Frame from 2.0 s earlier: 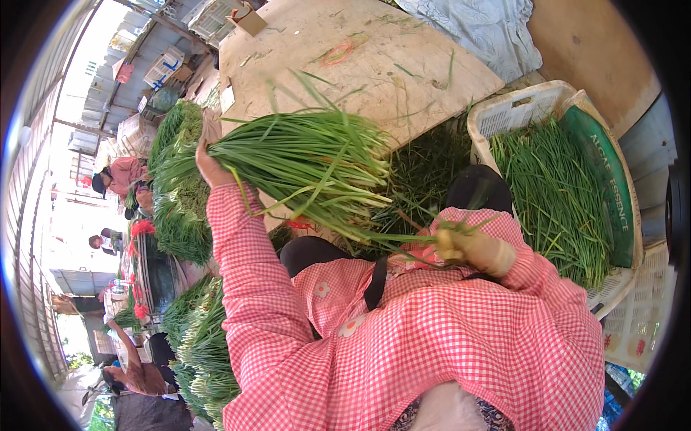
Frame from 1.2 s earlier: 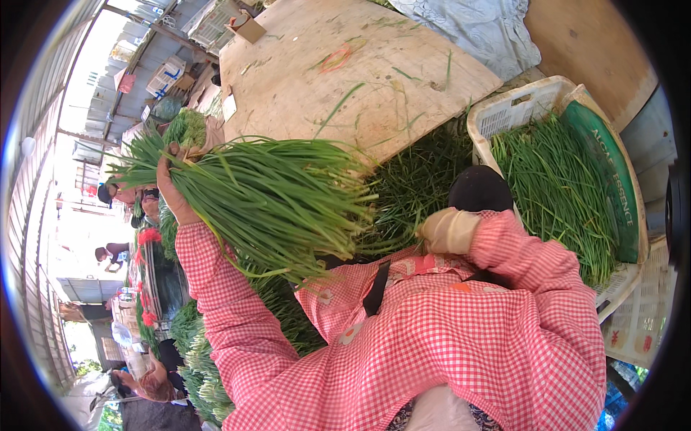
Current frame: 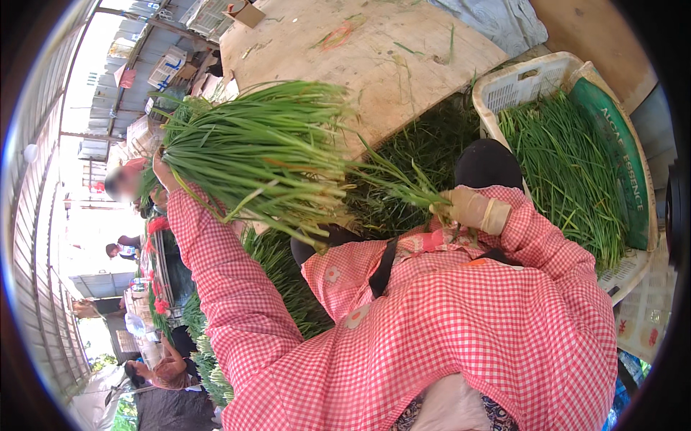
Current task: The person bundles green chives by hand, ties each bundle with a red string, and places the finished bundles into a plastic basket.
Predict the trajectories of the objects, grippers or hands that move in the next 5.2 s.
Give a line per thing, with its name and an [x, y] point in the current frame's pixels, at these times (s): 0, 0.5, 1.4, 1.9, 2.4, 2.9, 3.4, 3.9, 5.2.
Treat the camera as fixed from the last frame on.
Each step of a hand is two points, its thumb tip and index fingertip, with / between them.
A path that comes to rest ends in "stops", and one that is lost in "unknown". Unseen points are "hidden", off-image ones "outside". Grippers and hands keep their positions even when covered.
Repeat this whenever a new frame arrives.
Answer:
large bunch of green chives: [250, 151] [276, 142] [278, 142] [262, 156] [289, 174] [291, 149] [282, 134] [296, 148] [287, 146]
left hand: [165, 145]/[174, 136] [187, 130]/[194, 118] [180, 124]/[193, 116] [160, 143]/[170, 133] [187, 152]/[198, 143] [198, 126]/[213, 116] [194, 107]/[205, 101] [200, 112]/[215, 105] [206, 119]/[213, 112]
right hand: [432, 207]/[437, 210] [342, 186]/[331, 190] [353, 202]/[341, 186] [379, 182]/[376, 186] [390, 200]/[390, 204] [369, 170]/[364, 183] [401, 170]/[403, 179] [367, 209]/[352, 189] [422, 219]/[422, 213]

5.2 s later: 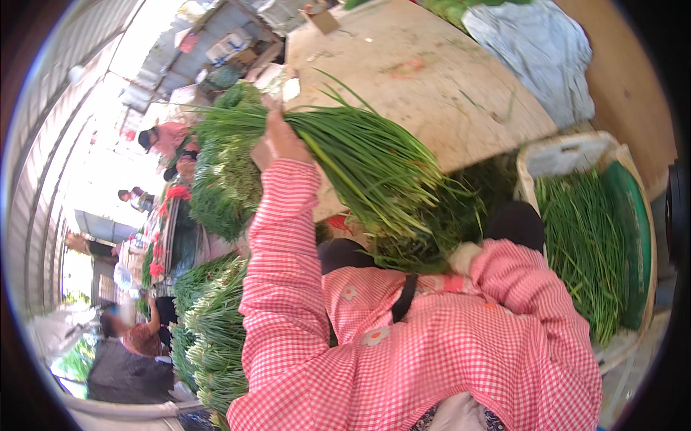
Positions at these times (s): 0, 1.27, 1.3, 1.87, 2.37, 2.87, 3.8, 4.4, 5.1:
large bunch of green chives: [351, 156] [350, 174] [347, 172] [336, 179] [321, 187] [327, 193] [351, 171] [424, 112] [499, 168]
left hand: [283, 105]/[291, 100] [271, 129]/[288, 118] [267, 130]/[284, 119] [258, 136]/[270, 132] [234, 140]/[241, 148] [237, 141]/[245, 147] [302, 107]/[309, 117] [460, 108]/[455, 98] [428, 256]/[429, 243]
right hand: [448, 259]/[449, 254] [424, 205]/[415, 206] [429, 208]/[421, 213] [398, 215]/[385, 215] [434, 230]/[434, 230] [432, 219]/[429, 220] [458, 207]/[453, 161] [411, 162]/[433, 108] [542, 120]/[534, 110]

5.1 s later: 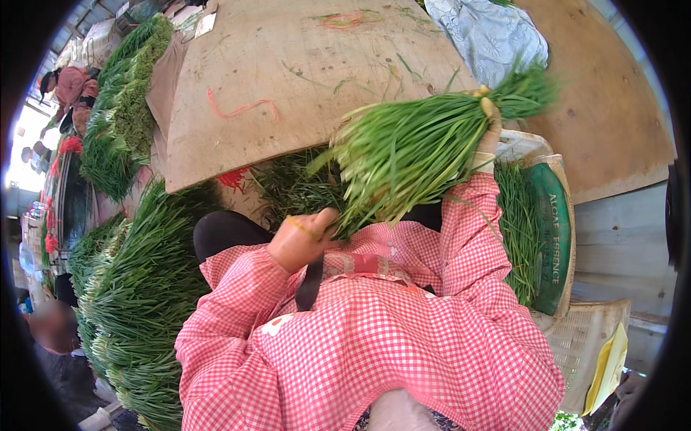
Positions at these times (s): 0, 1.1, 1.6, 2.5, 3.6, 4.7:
large bunch of green chives: [426, 140] [434, 143] [435, 139] [435, 133] [439, 152] [424, 136]
left hand: [332, 232]/[333, 217] [284, 190]/[292, 189] [318, 171]/[322, 172] [331, 203]/[336, 209] [326, 172]/[343, 170] [370, 177]/[376, 156]
right hand: [491, 103]/[483, 91] [503, 114]/[497, 96] [500, 109]/[492, 94] [496, 106]/[488, 96] [506, 121]/[496, 101] [474, 100]/[464, 97]

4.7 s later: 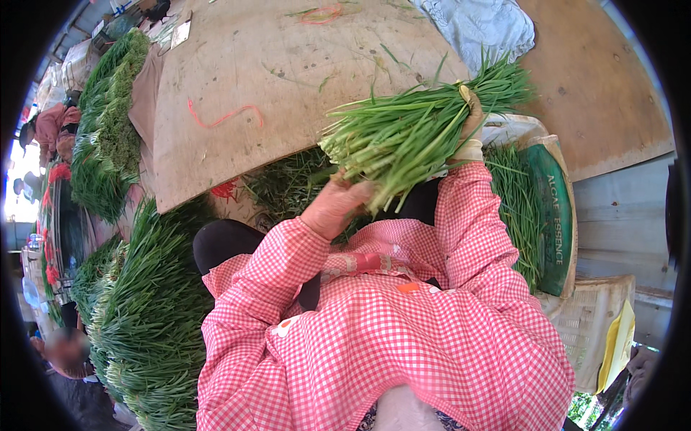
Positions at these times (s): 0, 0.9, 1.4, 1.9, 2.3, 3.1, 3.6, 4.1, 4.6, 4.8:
large bunch of green chives: [419, 129] [414, 126] [414, 126] [406, 125] [431, 125] [430, 139] [430, 142] [431, 146] [408, 112] [366, 86]
left hand: [368, 180]/[371, 156] [350, 151]/[356, 156] [331, 185]/[333, 176] [367, 176]/[368, 176] [318, 249]/[314, 232] [321, 210]/[323, 202] [290, 173]/[293, 162] [352, 171]/[346, 139] [357, 184]/[372, 157] [358, 147]/[365, 139]
right hand: [469, 89]/[458, 86] [456, 88]/[447, 88] [464, 89]/[458, 88] [458, 88]/[450, 88] [491, 98]/[479, 88] [494, 103]/[482, 87] [495, 104]/[483, 88] [473, 110]/[460, 91] [425, 39]/[395, 30] [373, 35]/[379, 37]

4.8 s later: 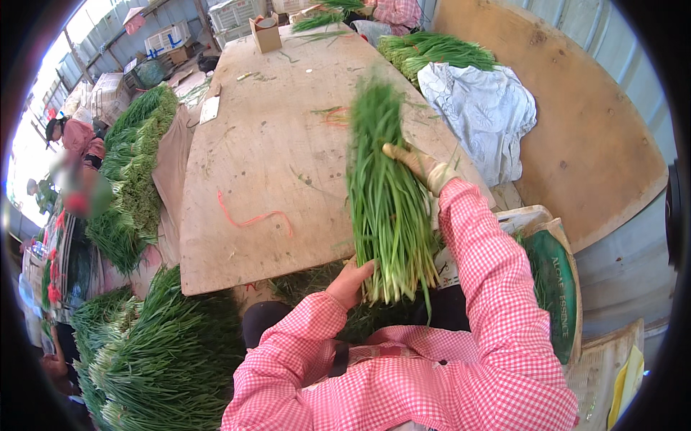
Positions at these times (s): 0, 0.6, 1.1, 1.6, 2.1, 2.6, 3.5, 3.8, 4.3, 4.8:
large bunch of green chives: [387, 205] [347, 208] [351, 206] [363, 216] [374, 215] [357, 208] [358, 206] [353, 202] [404, 216] [404, 216]
left hand: [378, 265]/[384, 253] [393, 256]/[399, 250] [389, 258]/[395, 255] [355, 250]/[374, 255] [376, 256]/[382, 254] [395, 257]/[398, 245] [392, 253]/[385, 238] [376, 263]/[375, 258] [340, 308]/[343, 300] [350, 306]/[352, 292]
right hand: [394, 154]/[398, 149] [409, 230]/[415, 198] [415, 233]/[417, 202] [432, 225]/[439, 199] [373, 279]/[385, 275] [410, 263]/[422, 267] [398, 276]/[393, 264] [391, 260]/[391, 254] [400, 229]/[401, 229] [361, 320]/[360, 302]

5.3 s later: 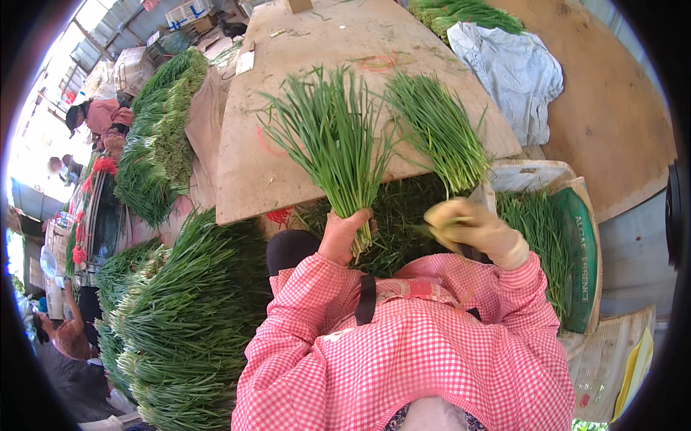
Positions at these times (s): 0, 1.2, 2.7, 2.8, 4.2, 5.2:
smaller bunch of green chives: [337, 151] [377, 81] [306, 195] [307, 194] [296, 201] [298, 207]
left hand: [365, 213]/[363, 200] [389, 130]/[372, 90] [281, 171]/[281, 166] [283, 170]/[283, 166] [280, 186]/[282, 176] [272, 195]/[279, 183]
right hand: [448, 246]/[441, 221] [360, 114]/[357, 94] [452, 253]/[435, 268] [456, 259]/[438, 273] [373, 203]/[374, 186] [424, 203]/[422, 185]

